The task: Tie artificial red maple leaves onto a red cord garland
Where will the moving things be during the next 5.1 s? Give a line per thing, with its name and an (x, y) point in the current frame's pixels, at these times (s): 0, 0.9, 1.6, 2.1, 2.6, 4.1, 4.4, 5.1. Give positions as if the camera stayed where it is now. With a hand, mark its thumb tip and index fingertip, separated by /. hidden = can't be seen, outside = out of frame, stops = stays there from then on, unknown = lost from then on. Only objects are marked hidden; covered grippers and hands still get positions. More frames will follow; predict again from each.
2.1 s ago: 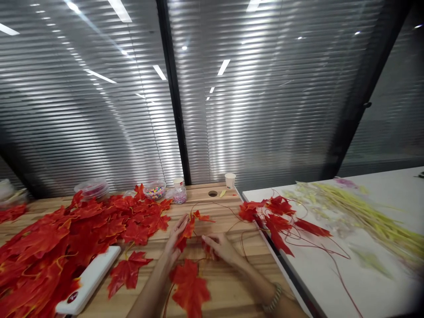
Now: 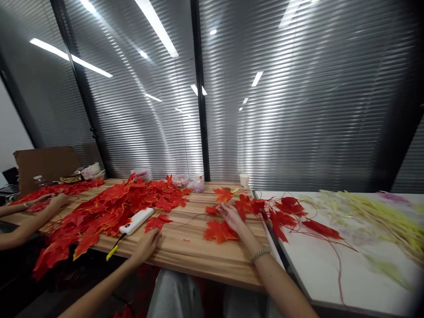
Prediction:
red cord garland with maple leaves: (235, 215) (223, 221) (248, 212) (243, 206) (232, 212) (221, 212) (218, 211) (220, 217)
left hand: (165, 231)/(160, 238) (154, 226)/(154, 231) unknown
right hand: (221, 204)/(223, 205) (200, 219)/(201, 223) (243, 192)/(240, 197) (229, 195)/(229, 198) (210, 209)/(212, 213) (210, 206)/(212, 209) (205, 206)/(205, 208) (209, 210)/(206, 213)

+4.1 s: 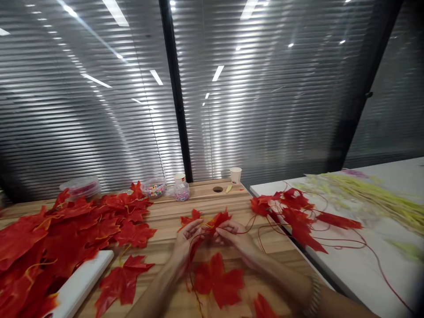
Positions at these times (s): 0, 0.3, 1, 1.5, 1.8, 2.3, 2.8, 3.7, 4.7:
red cord garland with maple leaves: (235, 234) (230, 234) (236, 243) (236, 243) (236, 243) (235, 241) (236, 238) (234, 233) (224, 242)
left hand: (204, 231)/(202, 221) (205, 233)/(201, 217) (211, 239)/(208, 225) (212, 240)/(209, 226) (212, 241)/(211, 229) (214, 246)/(217, 233) (214, 242)/(213, 230) (211, 238)/(215, 235) (185, 218)/(184, 215)
right hand: (219, 230)/(218, 231) (209, 231)/(207, 233) (215, 236)/(211, 241) (215, 236)/(212, 245) (214, 237)/(214, 250) (212, 239)/(215, 253) (214, 236)/(214, 244) (214, 235)/(216, 242) (210, 308)/(196, 300)

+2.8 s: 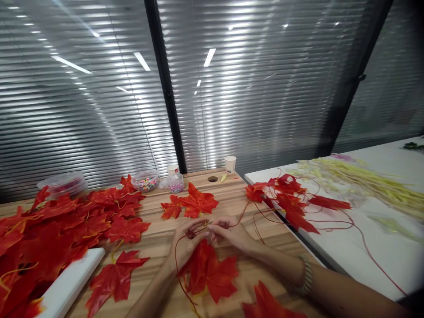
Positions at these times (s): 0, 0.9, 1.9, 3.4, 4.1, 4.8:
red cord garland with maple leaves: (232, 227) (230, 222) (220, 232) (238, 225) (248, 240) (248, 232)
left hand: (209, 233)/(209, 220) (207, 228)/(210, 225) (179, 210)/(178, 207) (188, 285)/(201, 278) (215, 257)/(220, 248) (189, 222)/(190, 218)
right hand: (210, 227)/(210, 234) (210, 225)/(212, 232) (207, 299)/(193, 291) (210, 229)/(213, 241) (202, 271)/(198, 272) (211, 226)/(206, 221)

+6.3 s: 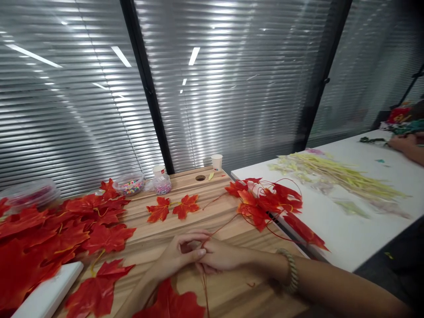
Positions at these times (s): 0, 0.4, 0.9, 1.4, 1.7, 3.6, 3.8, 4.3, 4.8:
red cord garland with maple leaves: (252, 215) (253, 213) (253, 206) (250, 208) (258, 203) (232, 215) (228, 217) (206, 221) (238, 195)
left hand: (207, 252)/(213, 241) (197, 238)/(197, 240) (191, 235)/(190, 236) (177, 233)/(177, 235) (172, 231)/(172, 236) (156, 222)/(156, 222) (155, 223)/(155, 221) (161, 219)/(161, 218) (171, 224)/(169, 227)
right hand: (196, 259)/(203, 274) (193, 257)/(201, 265) (228, 218)/(223, 213) (252, 208)/(241, 204) (264, 199)/(256, 187) (284, 216)/(263, 192) (242, 202)/(227, 191) (219, 204)/(212, 207) (262, 157)/(255, 155)

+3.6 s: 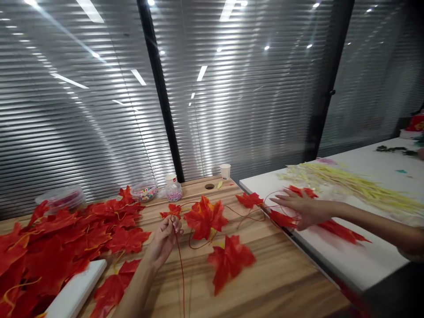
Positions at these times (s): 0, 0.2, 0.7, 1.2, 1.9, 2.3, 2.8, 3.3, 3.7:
red cord garland with maple leaves: (242, 221) (238, 222) (218, 225) (247, 201) (242, 231) (239, 231) (234, 241) (232, 240) (231, 239)
left hand: (174, 223)/(173, 223) (173, 224)/(173, 223) (177, 221)/(176, 221) (186, 226)/(184, 230) (187, 228)/(186, 228) (188, 229)/(187, 229) (183, 222)/(182, 222) (187, 226)/(186, 226) (189, 223)/(188, 224)
right hand: (294, 224)/(272, 200) (251, 208)/(236, 197) (230, 209)/(223, 212) (268, 167)/(262, 164) (253, 229)/(236, 224) (226, 275)/(210, 260) (239, 289)/(228, 292) (231, 236)/(226, 238) (222, 235)/(219, 244)

